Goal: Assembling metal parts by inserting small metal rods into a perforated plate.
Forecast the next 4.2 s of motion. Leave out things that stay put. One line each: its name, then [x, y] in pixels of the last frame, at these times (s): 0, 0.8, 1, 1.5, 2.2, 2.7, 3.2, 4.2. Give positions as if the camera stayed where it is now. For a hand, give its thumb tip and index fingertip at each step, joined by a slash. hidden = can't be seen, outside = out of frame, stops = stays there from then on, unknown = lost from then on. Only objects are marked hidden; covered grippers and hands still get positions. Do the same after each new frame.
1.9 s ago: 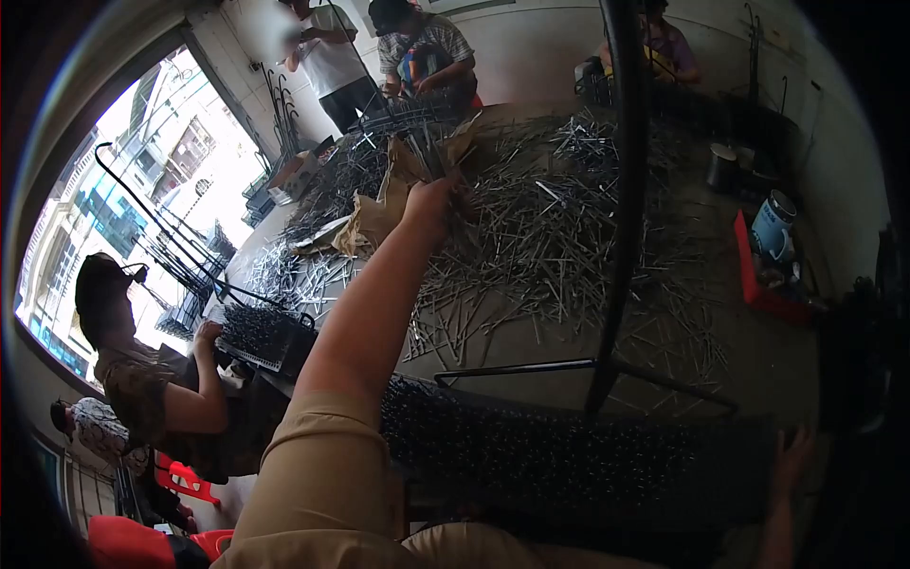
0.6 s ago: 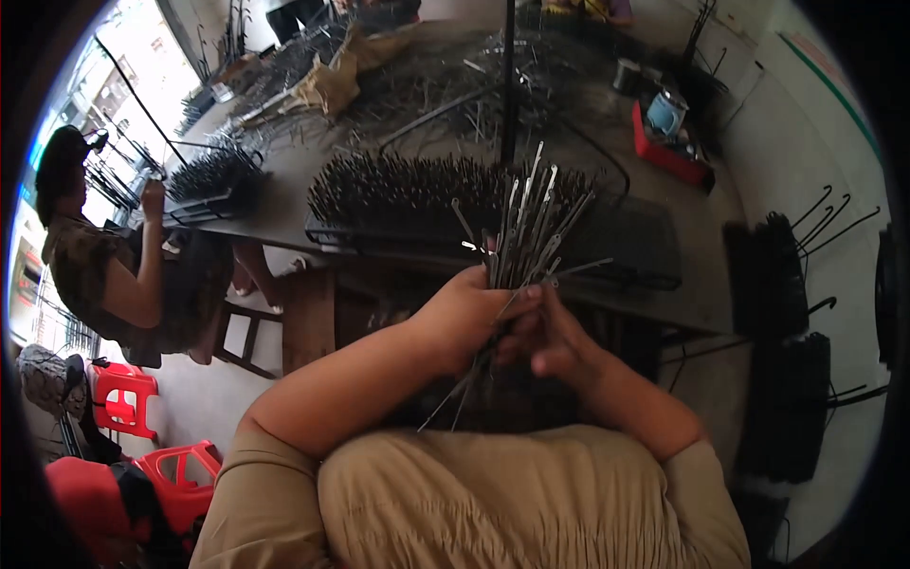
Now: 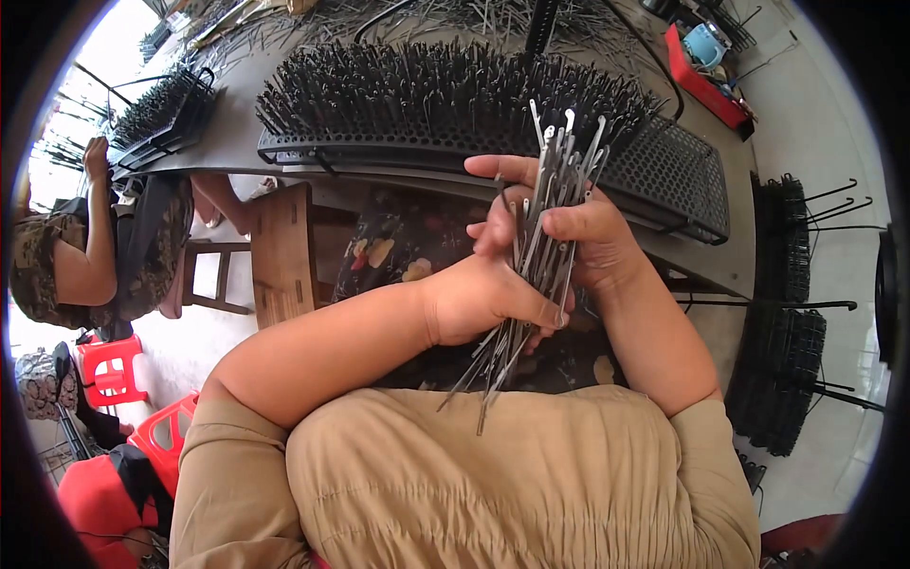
bundle of thin metal rods: [540, 249] [541, 260] [545, 264] [535, 271] [476, 285] [419, 273] [381, 258] [417, 244]
small bunch of metal rods: hidden hidden hidden [631, 184] [662, 244] [604, 252] [554, 244] [462, 381]
left hand: [565, 318]/[567, 296] [568, 308]/[563, 299] [554, 320]/[556, 306] [557, 318]/[556, 310] [529, 282]/[518, 282] [455, 266]/[448, 273] [393, 204]/[388, 236] [420, 183]/[422, 205]
right hand: [561, 218]/[477, 165] [523, 209]/[529, 190] [564, 161]/[539, 172] [657, 117]/[633, 150] [720, 153]/[710, 189] [560, 264]/[564, 234] [538, 255]/[538, 253] [465, 343]/[425, 328]

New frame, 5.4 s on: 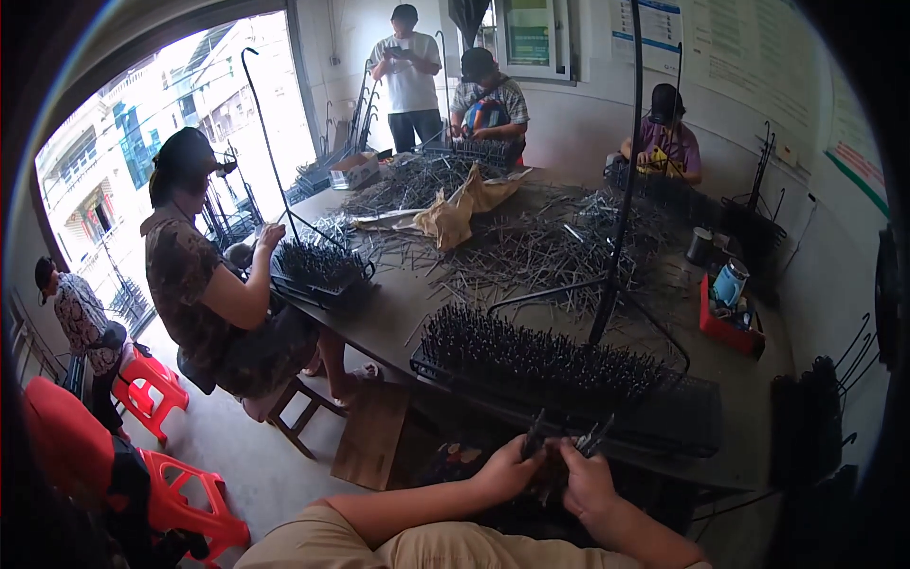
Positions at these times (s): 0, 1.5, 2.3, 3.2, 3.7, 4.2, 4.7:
bundle of thin metal rods: [532, 441] [537, 444] [546, 450] stops
thin metal rod: hidden [576, 444] [617, 386] hidden hidden hidden hidden
thin metal rod: hidden hidden [571, 447] [634, 384] hidden hidden hidden
thin metal rod: hidden hidden hidden hidden [579, 445] [648, 387] hidden
left hand: [549, 450]/[546, 450] [555, 467]/[557, 461] [559, 470]/[561, 461] stops
right hand: [562, 442]/[556, 445] [587, 437]/[604, 412] [614, 390]/[623, 376] [627, 390]/[645, 371] [622, 393]/[622, 384] [635, 398]/[654, 376] [603, 425]/[605, 417]

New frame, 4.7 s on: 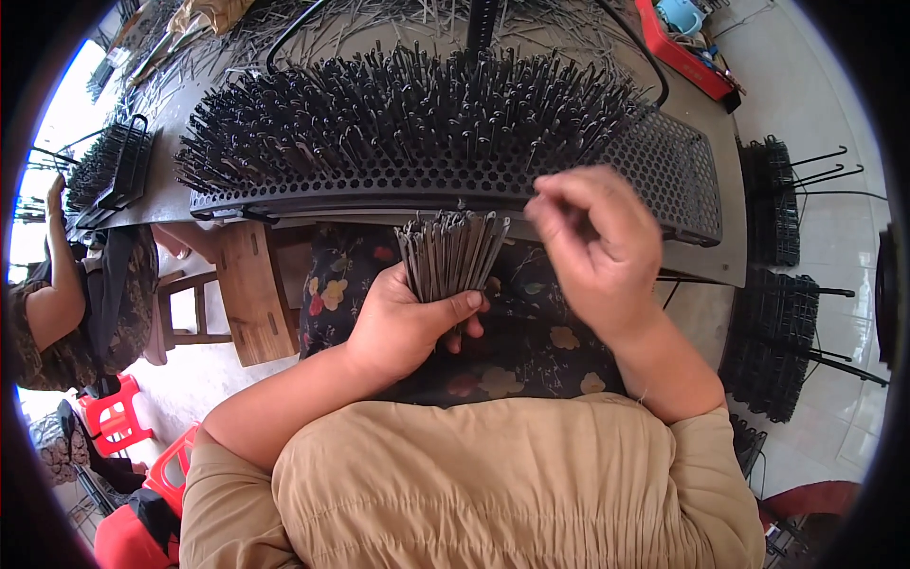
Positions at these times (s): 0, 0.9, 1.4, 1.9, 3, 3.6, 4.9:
bundle of thin metal rods: [446, 265] [448, 268] [436, 264] [446, 268] [445, 260] [454, 268] [462, 278]
thin metal rod: [495, 252] [509, 257] [529, 253] [575, 145] hidden hidden hidden
thin metal rod: hidden hidden [485, 238] [505, 250] hidden hidden hidden
thin metal rod: hidden hidden hidden hidden [507, 248] [609, 179] hidden
left hand: [476, 297]/[482, 281] [480, 298]/[481, 291] [472, 295]/[472, 292] [478, 299]/[474, 297] [475, 296]/[474, 292] [482, 308]/[487, 292] [488, 308]/[485, 304]
right hand: [537, 211]/[539, 196] [514, 242]/[525, 221] [548, 226]/[566, 188] [586, 144]/[601, 117] [580, 155]/[572, 138] [623, 168]/[646, 130] [621, 180]/[617, 166]

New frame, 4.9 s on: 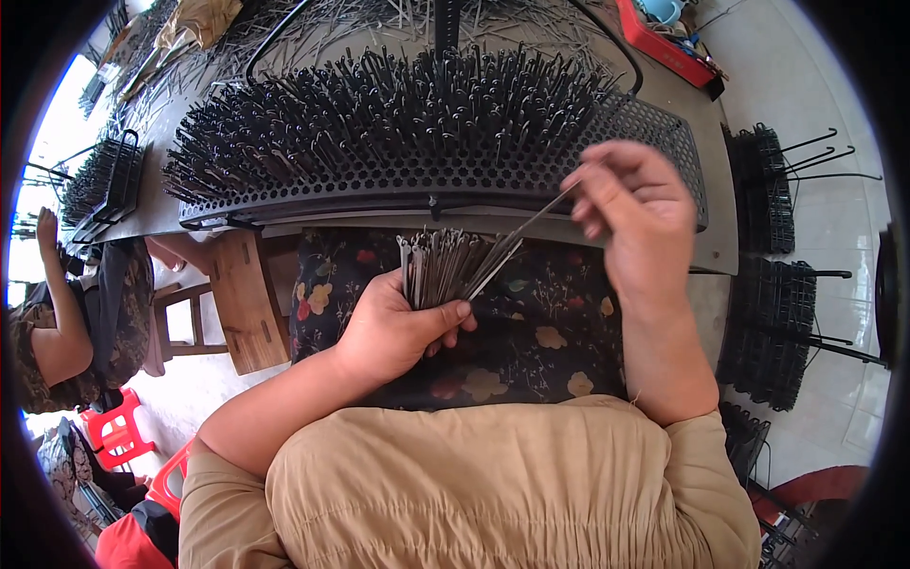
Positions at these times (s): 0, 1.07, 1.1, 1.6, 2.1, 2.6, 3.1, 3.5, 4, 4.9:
bundle of thin metal rods: [441, 276] [415, 270] [412, 271] [333, 273] [315, 263] [305, 258] [297, 259] [300, 252] [317, 257] [345, 259]
pair of thin metal rods: hidden [469, 251] [466, 252] [385, 149] [375, 153] [350, 169] [320, 163] [268, 202] [301, 155] hidden
thin metal rod: hidden hidden hidden [384, 245] [360, 231] [347, 224] [342, 223] [346, 217] [366, 228] [387, 140]
left hand: [468, 305]/[465, 301] [447, 297]/[446, 298] [443, 298]/[443, 297] [364, 289]/[365, 291] [347, 274]/[349, 274] [340, 269]/[340, 270] [333, 267]/[334, 265] [337, 262]/[338, 260] [349, 270]/[351, 271] [374, 280]/[376, 282]
right hand: [593, 168]/[588, 155] [509, 209]/[508, 187] [497, 215]/[495, 192] [439, 114]/[439, 92] [425, 120]/[417, 103] [375, 151]/[368, 143] [332, 145]/[312, 130] [292, 170]/[254, 150] [324, 133]/[294, 119] [413, 142]/[412, 105]

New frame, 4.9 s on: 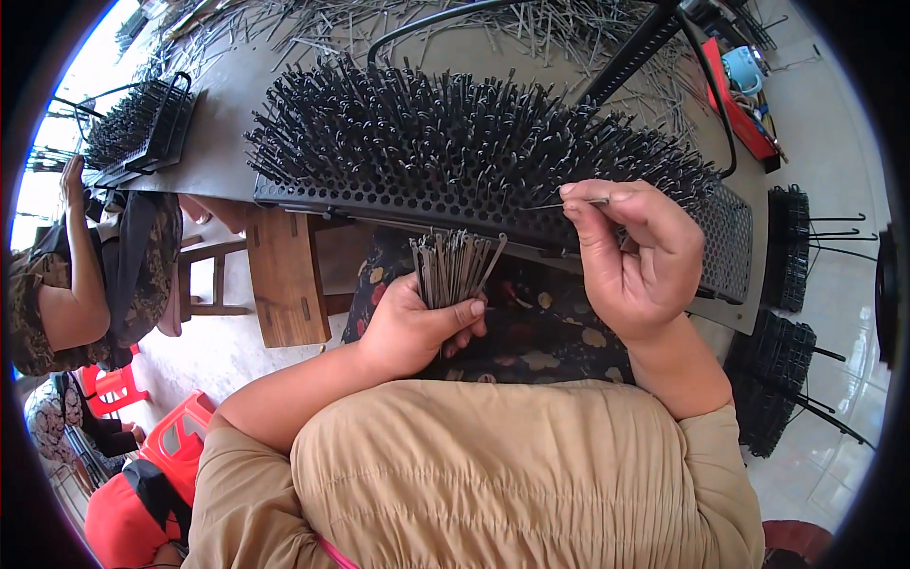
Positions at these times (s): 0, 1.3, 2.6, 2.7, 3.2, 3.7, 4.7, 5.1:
thin metal rod: [492, 263] [551, 211] hidden hidden hidden hidden hidden hidden
right hand: [580, 207]/[613, 192] [583, 215]/[585, 201] [572, 191]/[562, 159] [559, 189]/[552, 156] [547, 178]/[528, 164] [536, 183]/[523, 169] [575, 177]/[549, 155] [527, 200]/[501, 170]

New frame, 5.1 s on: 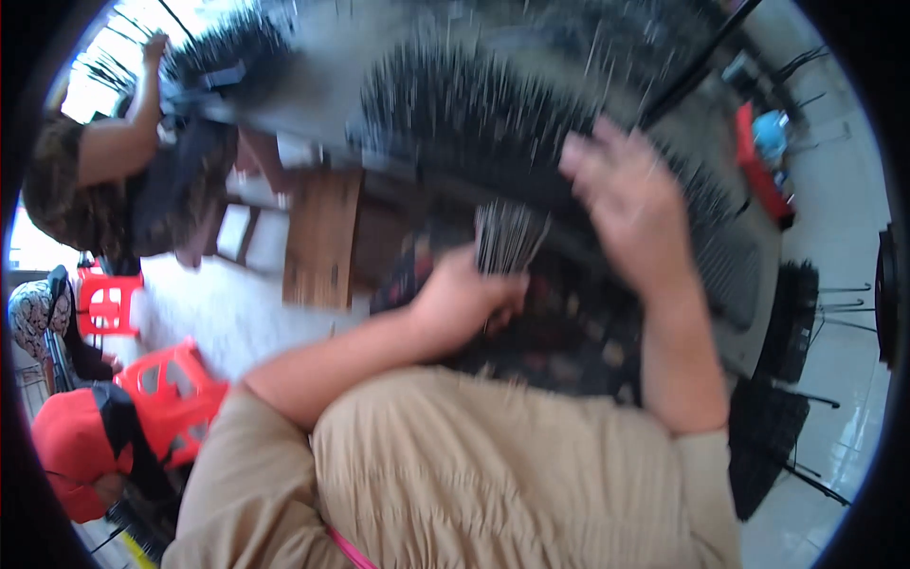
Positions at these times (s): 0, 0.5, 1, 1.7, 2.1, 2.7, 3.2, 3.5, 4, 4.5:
bundle of thin metal rods: [506, 245] [531, 250] [557, 255] [542, 257] [519, 304] [523, 246] [526, 258] [519, 255] [512, 253] [524, 269]
thin metal rod: hidden hidden hidden [641, 242] [638, 200] [623, 185] [624, 189] [623, 184] [614, 201] [609, 202]
thin metal rod: hidden hidden hidden hidden hidden [574, 244] [568, 255] [560, 251] [553, 248] [570, 275]
left hand: [524, 281]/[520, 281] [553, 339]/[561, 331] [562, 290]/[563, 292] [556, 293]/[558, 292] [523, 330]/[533, 320] [539, 276]/[545, 279] [543, 285]/[547, 289] [537, 284]/[534, 285] [530, 280]/[528, 282] [540, 293]/[546, 295]
right hand: [590, 186]/[575, 157] [513, 304]/[504, 277] [585, 252]/[608, 210] [663, 226]/[690, 207] [653, 197]/[683, 194] [638, 182]/[648, 168] [638, 182]/[653, 176] [640, 177]/[650, 170] [636, 191]/[641, 184] [593, 252]/[594, 228]

